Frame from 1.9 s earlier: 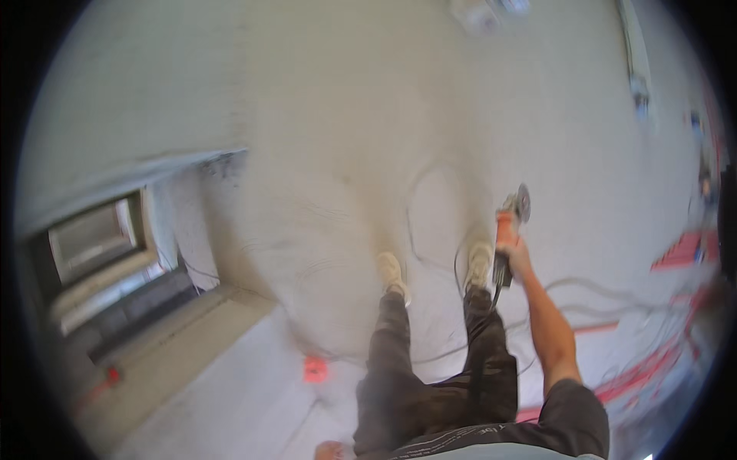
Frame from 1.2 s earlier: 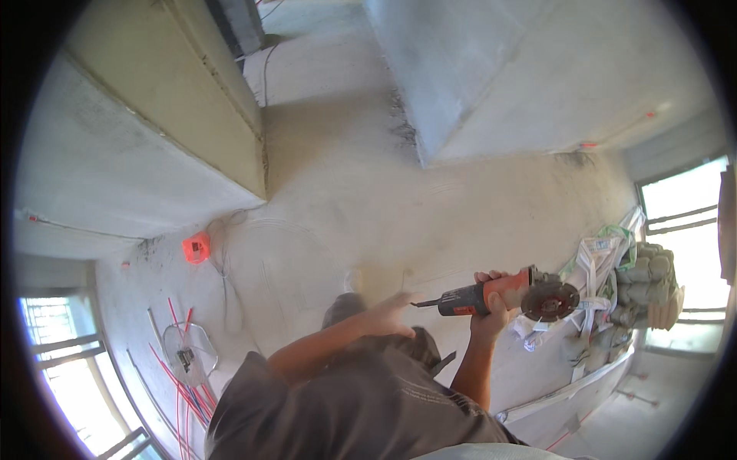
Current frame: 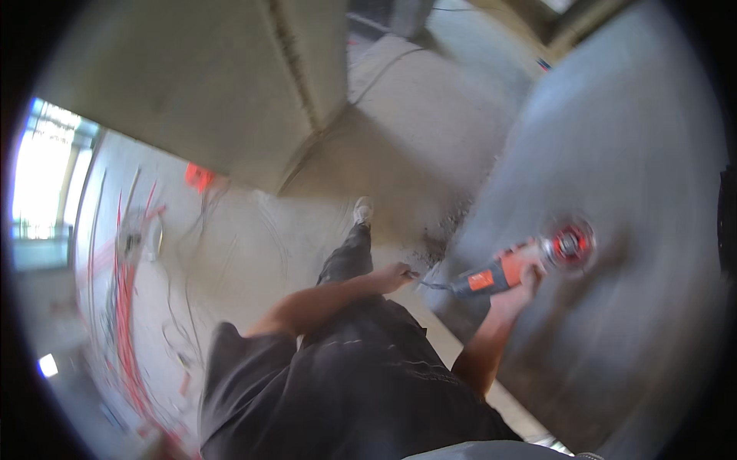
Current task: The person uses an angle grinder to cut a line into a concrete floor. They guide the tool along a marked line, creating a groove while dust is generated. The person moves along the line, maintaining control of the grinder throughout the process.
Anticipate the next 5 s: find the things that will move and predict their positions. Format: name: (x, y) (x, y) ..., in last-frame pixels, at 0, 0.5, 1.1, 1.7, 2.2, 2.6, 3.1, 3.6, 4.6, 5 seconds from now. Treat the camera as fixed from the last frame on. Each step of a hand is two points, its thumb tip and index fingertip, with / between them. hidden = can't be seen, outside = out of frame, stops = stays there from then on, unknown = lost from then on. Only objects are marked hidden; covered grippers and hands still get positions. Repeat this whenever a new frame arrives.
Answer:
orange and black angle grinder: (518, 264) (557, 164) (574, 21) (501, 31) (451, 64) (455, 76) (454, 76) (456, 81) (419, 107) (416, 113)
long grey power cable: (362, 97) (362, 97) (362, 97) (362, 97) (362, 97) (363, 96) (375, 112) (413, 144) (407, 131) (407, 131)
left hand: (417, 278)/(406, 280) (476, 192)/(466, 200) (502, 132)/(495, 137) (478, 111)/(475, 115) (422, 117)/(420, 119) (370, 104)/(362, 102) (377, 116)/(375, 113) (418, 146)/(414, 141) (438, 109)/(433, 111) (434, 114)/(434, 116)
right hand: (529, 266)/(533, 240) (566, 153)/(555, 153) (582, 14)/(570, 14) (497, 22)/(493, 25) (446, 65)/(444, 65) (452, 80)/(451, 81) (450, 77)/(453, 81) (452, 83)/(455, 85) (409, 106)/(415, 113) (404, 113)/(412, 119)

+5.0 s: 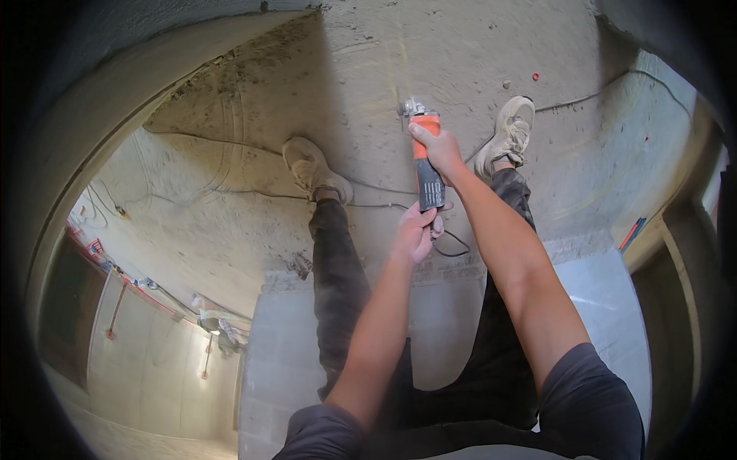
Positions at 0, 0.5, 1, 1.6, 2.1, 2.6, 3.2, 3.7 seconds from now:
orange and black angle grinder: (426, 152) (428, 153) (372, 162) (327, 153) (321, 138) (324, 135) (328, 134) (338, 129)
left hand: (435, 210)/(439, 197) (445, 207)/(427, 200) (362, 223)/(350, 210) (295, 203)/(287, 185) (287, 178)/(281, 164) (291, 170)/(285, 158) (296, 171)/(290, 153) (309, 168)/(304, 147)
right hand: (410, 126)/(417, 140) (416, 137)/(421, 149) (366, 140)/(367, 155) (343, 134)/(329, 134) (336, 124)/(320, 125) (340, 118)/(325, 121) (342, 117)/(326, 123) (355, 115)/(337, 122)

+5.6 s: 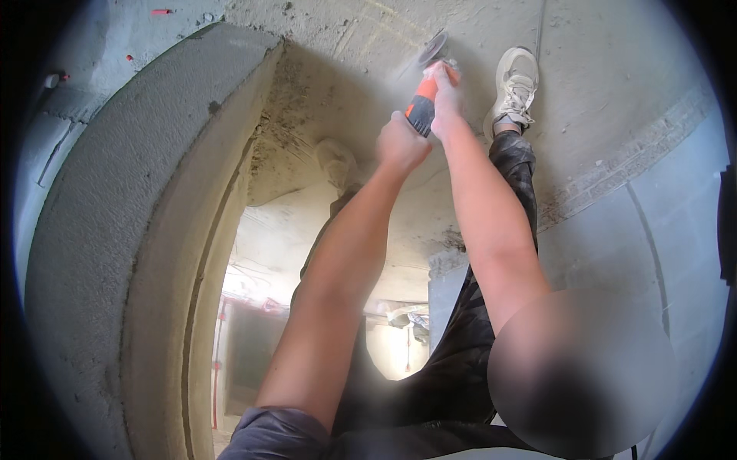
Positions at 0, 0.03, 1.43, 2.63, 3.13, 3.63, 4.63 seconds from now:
orange and black angle grinder: (431, 87) (429, 89) (433, 86) (435, 77) (435, 71) (420, 97) (430, 89)
left hand: (423, 144)/(405, 127) (421, 147)/(404, 130) (428, 143)/(410, 125) (425, 129)/(409, 115) (428, 130)/(412, 115) (416, 152)/(398, 136) (421, 144)/(406, 131)
right hand: (440, 63)/(434, 70) (437, 67)/(432, 73) (443, 60)/(438, 68) (434, 52)/(426, 69) (434, 51)/(429, 62) (426, 74)/(422, 81) (437, 64)/(428, 72)

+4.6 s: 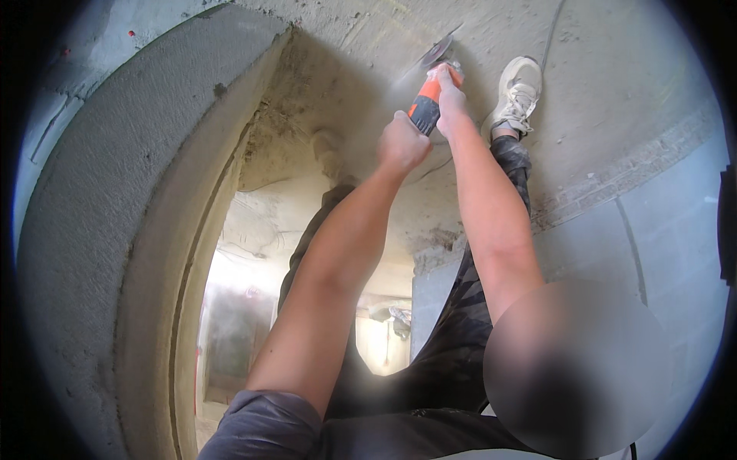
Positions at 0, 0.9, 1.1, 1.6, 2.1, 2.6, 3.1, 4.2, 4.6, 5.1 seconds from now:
orange and black angle grinder: (433, 90) (444, 81) (412, 96) (404, 98) (412, 102) (416, 99) (450, 73) (423, 123) stops
left hand: (420, 142)/(406, 128) (433, 134)/(415, 117) (405, 148)/(391, 132) (394, 153)/(383, 138) (399, 156)/(386, 140) (403, 152)/(391, 136) (436, 127)/(421, 111) (418, 180)/(401, 165) (413, 174)/(397, 156) (410, 168)/(396, 152)
right hand: (443, 66)/(432, 72) (451, 56)/(442, 60) (419, 71)/(412, 83) (416, 77)/(408, 84) (419, 77)/(412, 84) (426, 72)/(423, 78) (461, 47)/(453, 56) (430, 101)/(422, 112) (425, 98)/(415, 108) (426, 95)/(415, 106)

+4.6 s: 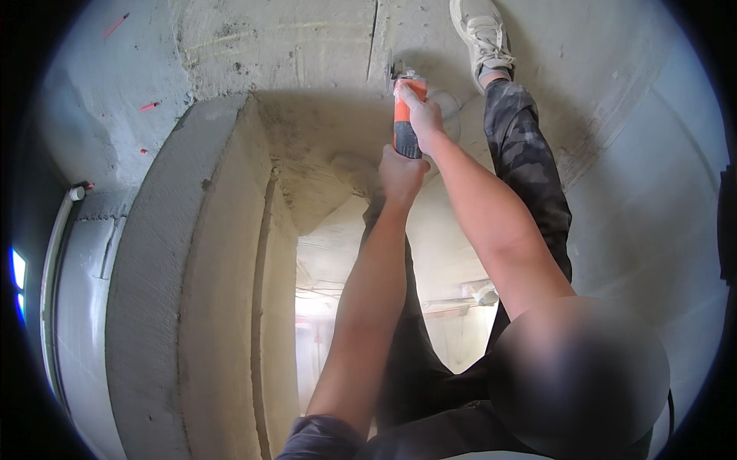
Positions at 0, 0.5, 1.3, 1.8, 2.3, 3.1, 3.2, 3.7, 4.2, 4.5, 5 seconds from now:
orange and black angle grinder: (408, 110) (406, 107) (407, 104) (412, 94) (412, 90) (423, 67) (420, 69) (415, 99) (413, 96) (415, 96) (424, 73)
left hand: (423, 164)/(404, 153) (419, 159)/(401, 149) (419, 158)/(402, 147) (425, 150)/(405, 140) (426, 144)/(405, 133) (435, 126)/(413, 115) (433, 128)/(410, 118) (429, 154)/(410, 144) stops
right hand: (400, 86)/(402, 98) (399, 82)/(400, 96) (399, 79)/(404, 97) (406, 66)/(410, 88) (405, 61)/(407, 81) (416, 39)/(419, 50) (412, 41)/(417, 52) (412, 71)/(413, 80) (411, 69)/(412, 76) (412, 69)/(411, 79) (418, 44)/(419, 57)

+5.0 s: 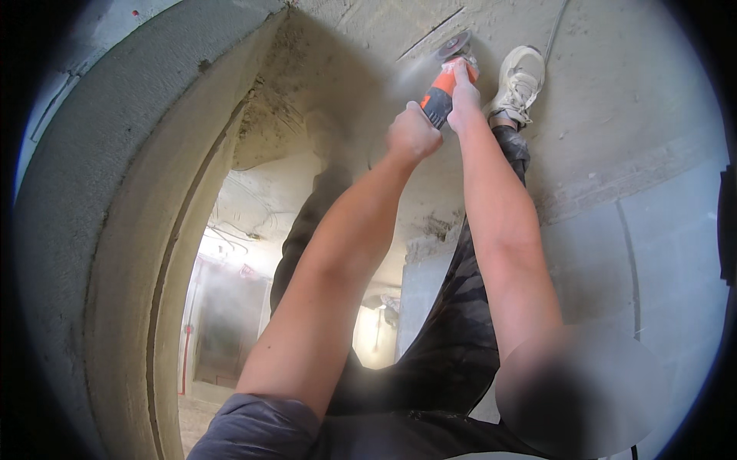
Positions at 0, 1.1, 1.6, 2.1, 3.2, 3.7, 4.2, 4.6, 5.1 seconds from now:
orange and black angle grinder: (447, 83) (428, 97) (456, 75) (440, 89) (484, 99) (491, 69) (507, 74) (506, 69) (503, 60)
right hand: (462, 59)/(450, 68) (443, 72)/(435, 78) (471, 53)/(458, 65) (454, 64)/(442, 72) (475, 70)/(474, 80) (467, 52)/(488, 63) (480, 55)/(498, 73) (484, 53)/(501, 71) (478, 44)/(496, 62)

